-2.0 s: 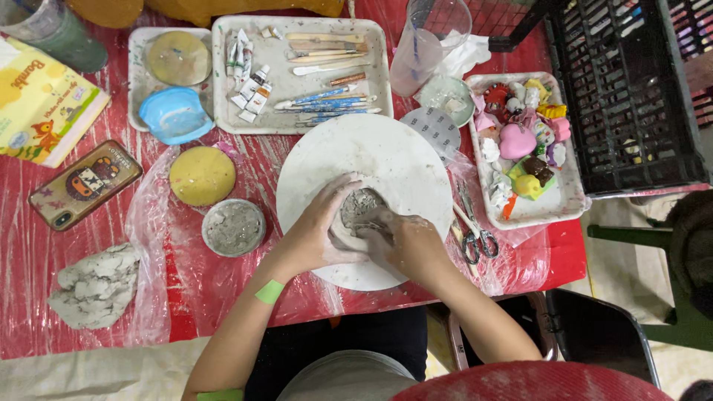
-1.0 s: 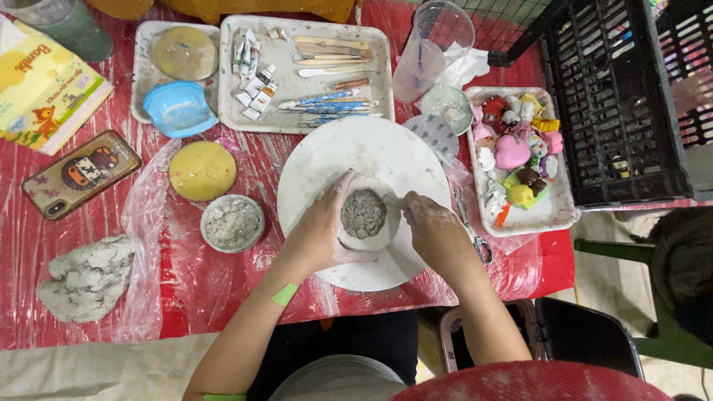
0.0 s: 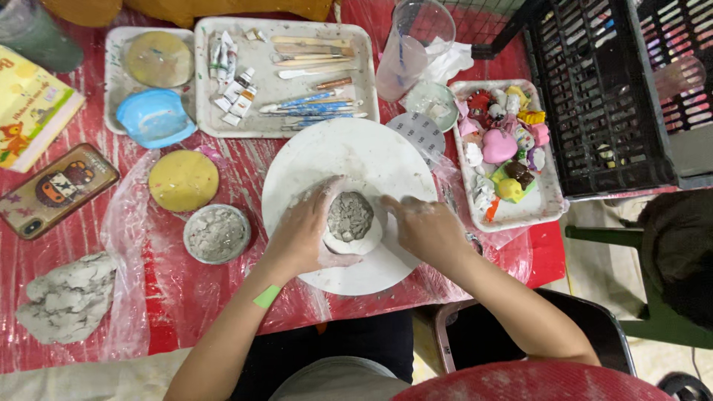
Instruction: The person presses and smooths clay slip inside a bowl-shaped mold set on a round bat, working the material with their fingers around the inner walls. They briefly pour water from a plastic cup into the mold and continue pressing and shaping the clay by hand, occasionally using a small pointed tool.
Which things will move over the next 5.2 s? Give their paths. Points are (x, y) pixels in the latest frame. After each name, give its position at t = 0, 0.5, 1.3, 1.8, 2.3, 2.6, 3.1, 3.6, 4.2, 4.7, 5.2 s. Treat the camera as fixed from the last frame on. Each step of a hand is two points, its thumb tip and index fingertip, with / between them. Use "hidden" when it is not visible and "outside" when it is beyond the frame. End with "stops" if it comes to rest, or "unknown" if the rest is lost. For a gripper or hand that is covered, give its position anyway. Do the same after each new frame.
small pointed sculpting tool: (381, 202) (384, 208) hidden hidden (398, 196) (390, 183) (388, 183) (386, 196) (392, 215) (380, 208) (380, 210)
left hand: (361, 262)/(338, 177) (354, 264)/(342, 178) (354, 262)/(345, 174) (351, 262)/(348, 175) (350, 258)/(350, 175) (350, 260)/(349, 175) (351, 261)/(348, 175) (357, 262)/(345, 174) (372, 271)/(340, 179) (372, 273)/(345, 181) (362, 272)/(341, 181)
right hand: (406, 219)/(384, 200) (409, 220)/(377, 203) (413, 214)/(379, 201) (407, 210)/(379, 197) (415, 202)/(400, 193) (394, 186)/(396, 181) (390, 185)/(390, 178) (401, 204)/(394, 194) (420, 235)/(400, 214) (406, 229)/(383, 208) (400, 231)/(379, 207)

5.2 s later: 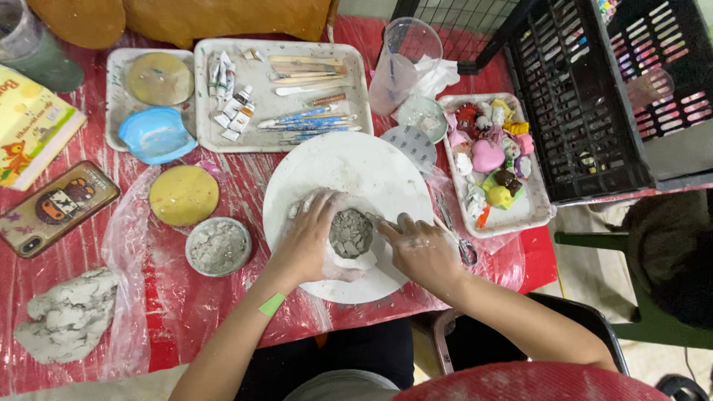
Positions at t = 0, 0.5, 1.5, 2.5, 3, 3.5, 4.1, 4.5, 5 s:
right hand: (396, 239)/(375, 217) (399, 237)/(377, 218) (385, 229)/(365, 204) (388, 219)/(376, 207) (376, 219)/(365, 205) (383, 225)/(365, 206) (363, 256)/(347, 232) (369, 231)/(353, 216) (373, 239)/(366, 230)

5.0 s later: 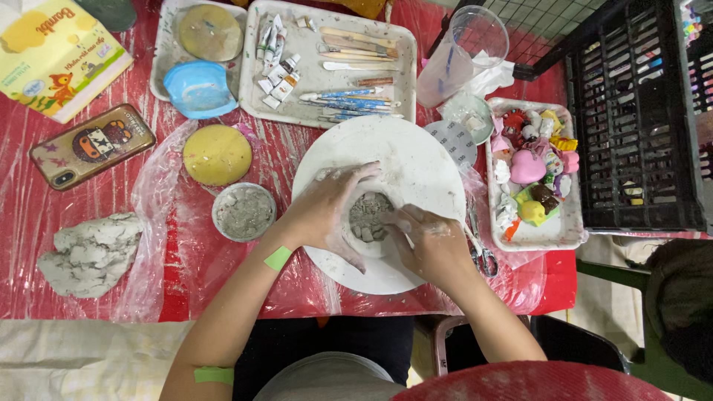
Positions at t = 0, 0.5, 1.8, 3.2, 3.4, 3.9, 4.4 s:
left hand: (364, 268)/(374, 168) (339, 211)/(370, 162) (348, 209)/(374, 171) (357, 261)/(373, 175) (357, 259)/(372, 175) (362, 260)/(374, 174) (358, 229)/(371, 170)
right hand: (393, 232)/(388, 221) (367, 234)/(356, 213) (395, 241)/(367, 225) (368, 246)/(366, 227) (365, 239)/(362, 218) (377, 256)/(370, 231) (357, 238)/(359, 210)

